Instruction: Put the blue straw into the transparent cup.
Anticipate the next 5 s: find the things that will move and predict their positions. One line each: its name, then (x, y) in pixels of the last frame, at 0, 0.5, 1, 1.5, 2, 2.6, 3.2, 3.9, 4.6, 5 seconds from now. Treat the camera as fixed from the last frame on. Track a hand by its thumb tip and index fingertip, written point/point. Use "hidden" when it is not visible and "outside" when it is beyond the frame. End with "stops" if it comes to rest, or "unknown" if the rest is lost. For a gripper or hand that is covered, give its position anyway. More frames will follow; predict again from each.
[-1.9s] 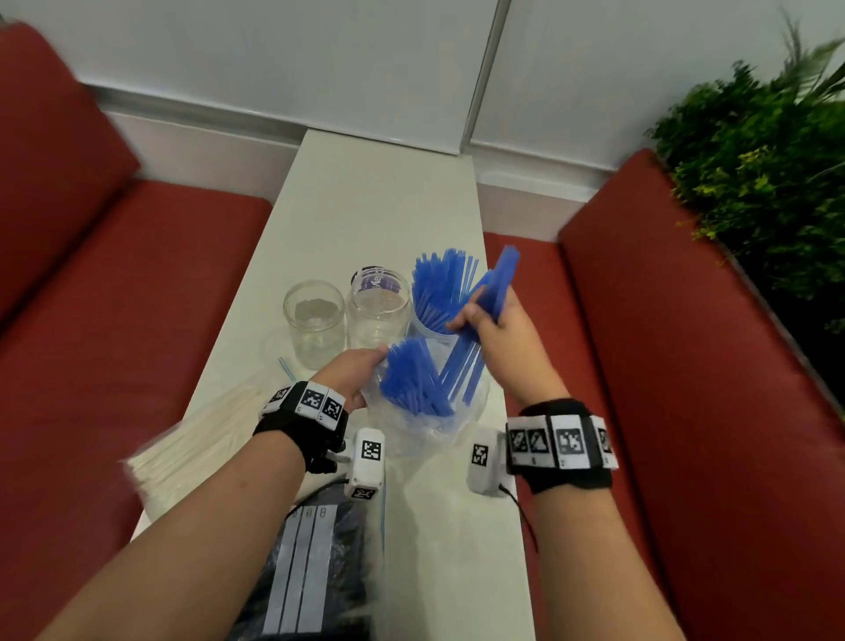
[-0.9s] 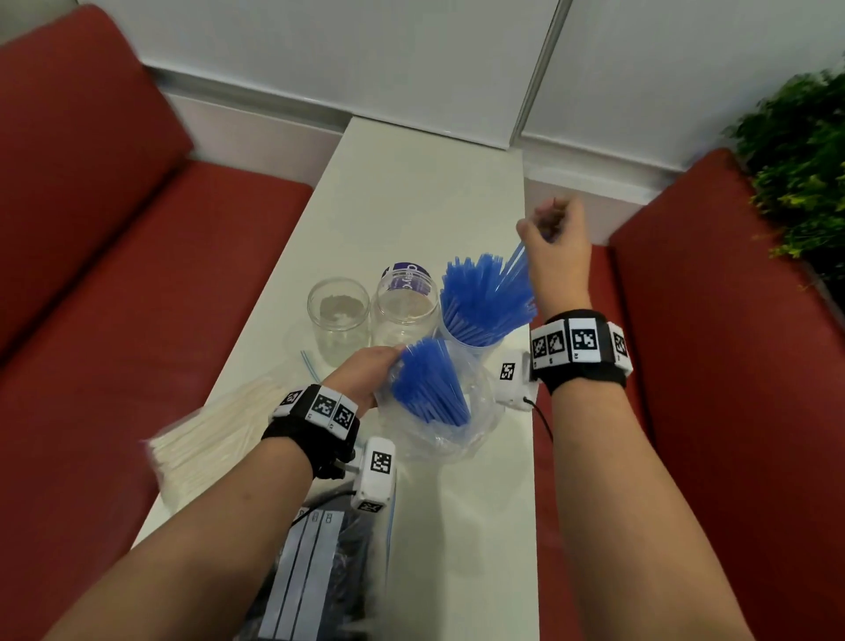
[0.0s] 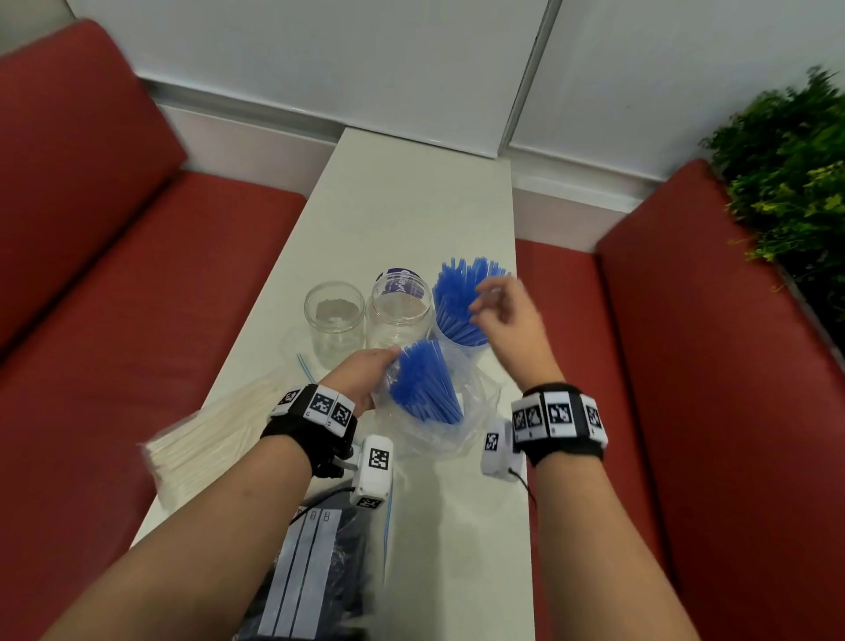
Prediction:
bunch of blue straws: hidden hidden (460, 384) (486, 353) (559, 202) (492, 263) hidden hidden hidden hidden
right hand: (479, 313)/(474, 292) (433, 413)/(432, 387) (450, 382)/(450, 373) (474, 354)/(467, 353) (551, 189)/(549, 183) (516, 171)/(519, 153) (458, 207)/(469, 176) (485, 262)/(511, 233) (425, 402)/(428, 365) (450, 361)/(451, 345)

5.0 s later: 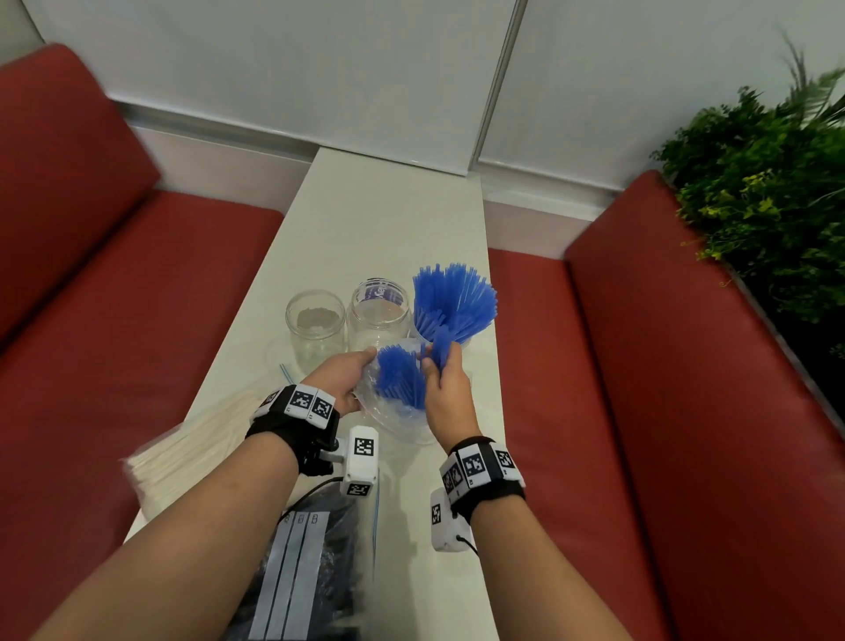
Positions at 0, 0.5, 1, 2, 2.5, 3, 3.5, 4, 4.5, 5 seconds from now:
bunch of blue straws: (438, 357) (435, 363) (444, 344) (497, 199) (485, 269) hidden hidden hidden hidden hidden
right hand: (429, 358)/(429, 343) (423, 364)/(424, 343) (435, 336)/(436, 326) (490, 181)/(491, 169) (475, 259)/(481, 249) (417, 285)/(438, 268) (454, 260)/(468, 241) (390, 406)/(409, 366) (417, 360)/(416, 347) (428, 359)/(429, 343)

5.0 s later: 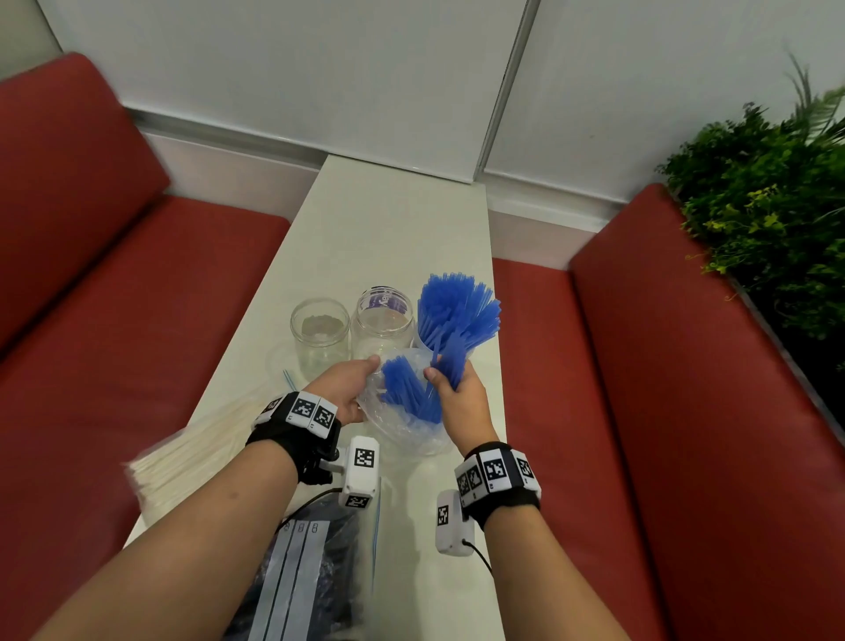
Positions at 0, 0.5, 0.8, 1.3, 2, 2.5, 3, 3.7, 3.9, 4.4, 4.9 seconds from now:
bunch of blue straws: (446, 370) (446, 372) (438, 391) (560, 206) (546, 276) (475, 288) hidden hidden hidden hidden hidden
right hand: (431, 369)/(433, 353) (425, 375)/(436, 358) (413, 399)/(413, 397) (548, 195)/(550, 184) (558, 263)/(567, 256) (459, 288)/(466, 280) (442, 289)/(455, 274) (456, 285)/(488, 270) (470, 284)/(489, 263) (404, 410)/(406, 382) (433, 365)/(435, 353)

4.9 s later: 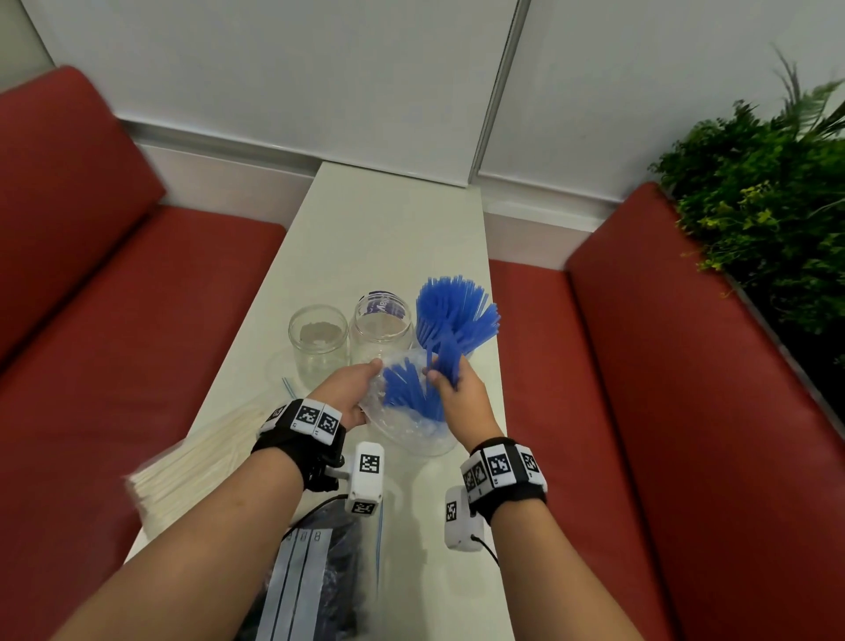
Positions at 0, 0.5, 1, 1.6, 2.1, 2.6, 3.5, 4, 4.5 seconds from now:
bunch of blue straws: (445, 366) (452, 362) (552, 217) (511, 254) (485, 283) hidden hidden hidden hidden
right hand: (432, 370)/(433, 358) (441, 354)/(442, 343) (554, 197)/(563, 189) (504, 234)/(507, 223) (470, 277)/(477, 265) (441, 291)/(449, 278) (424, 338)/(411, 316) (411, 424)/(409, 401) (417, 398)/(415, 393)

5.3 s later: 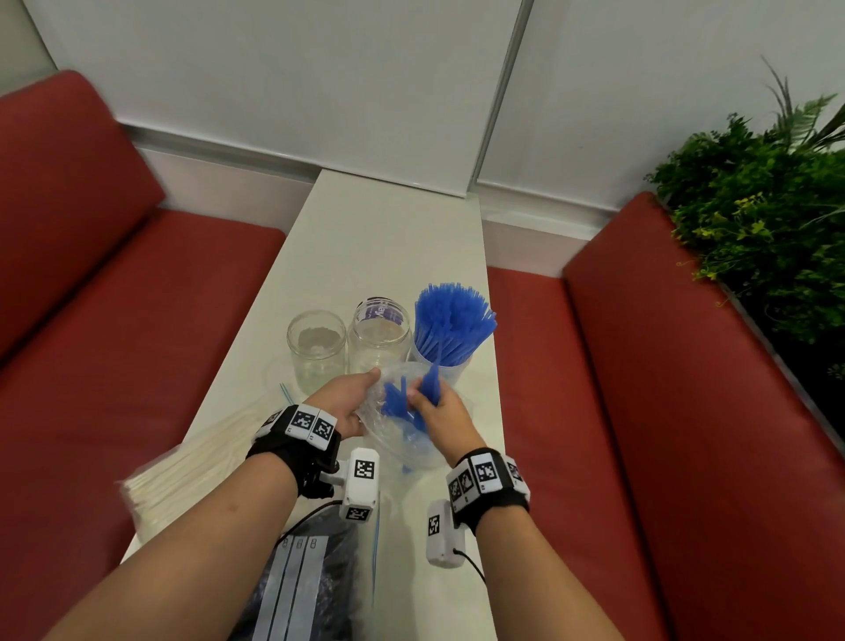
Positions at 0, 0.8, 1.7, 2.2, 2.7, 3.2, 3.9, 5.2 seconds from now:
bunch of blue straws: (426, 395) (491, 273) hidden hidden hidden hidden hidden hidden
bunch of blue straws: hidden (402, 402) (402, 402) (402, 402) (391, 408) (400, 418) (404, 406) (478, 275)
left hand: (380, 375)/(397, 388) (375, 372)/(381, 387) (373, 370)/(379, 386) (369, 371)/(379, 385) (377, 381)/(389, 391) (373, 379)/(388, 387) (367, 375)/(380, 385) (371, 386)/(376, 398)
right hand: (409, 390)/(405, 392) (481, 240)/(478, 259) (418, 311)/(438, 287) (464, 322)/(458, 318) (390, 433)/(410, 396) (384, 430)/(389, 415) (397, 428)/(388, 416) (453, 262)/(456, 274)

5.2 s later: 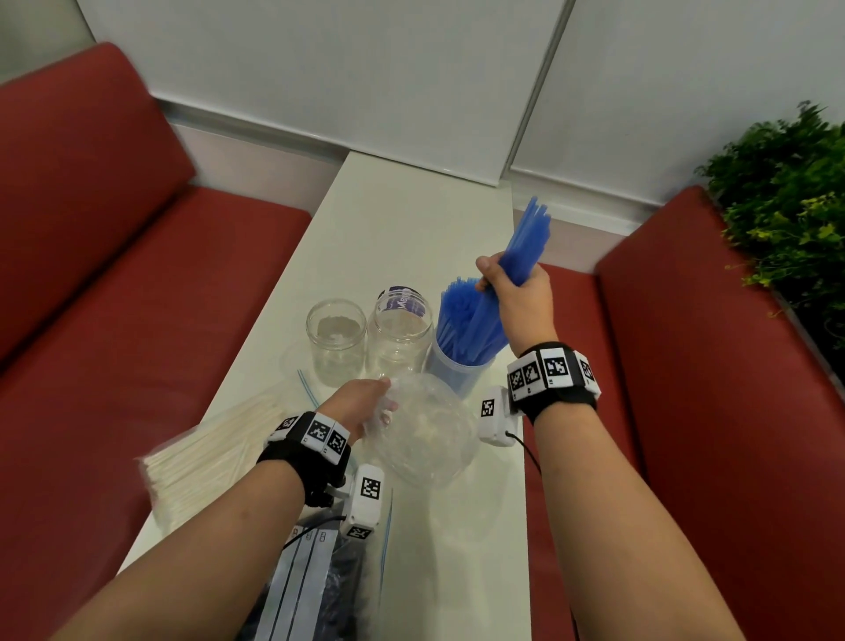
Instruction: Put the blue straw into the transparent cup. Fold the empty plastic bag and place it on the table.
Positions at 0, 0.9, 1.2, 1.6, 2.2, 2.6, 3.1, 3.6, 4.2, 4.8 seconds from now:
clear plastic bag: (422, 428) (422, 426) (417, 426) (415, 445) (389, 426) (393, 411) (407, 404) (416, 323) (436, 306) (420, 307)
left hand: (388, 382)/(393, 395) (386, 377)/(391, 390) (379, 365)/(391, 391) (378, 417)/(397, 396) (395, 383)/(400, 351) (385, 329)/(407, 327) (331, 237)/(350, 249) (215, 197)/(249, 217) (372, 347)/(365, 310) (227, 216)/(251, 253)
right hand: (483, 258)/(486, 272) (438, 316)/(469, 287) (459, 308)/(492, 289) (461, 424)/(478, 407) (458, 371)/(457, 372) (499, 340)/(502, 314) (545, 360)/(543, 352) (561, 368)/(509, 361) (458, 370)/(486, 332) (599, 345)/(590, 379)

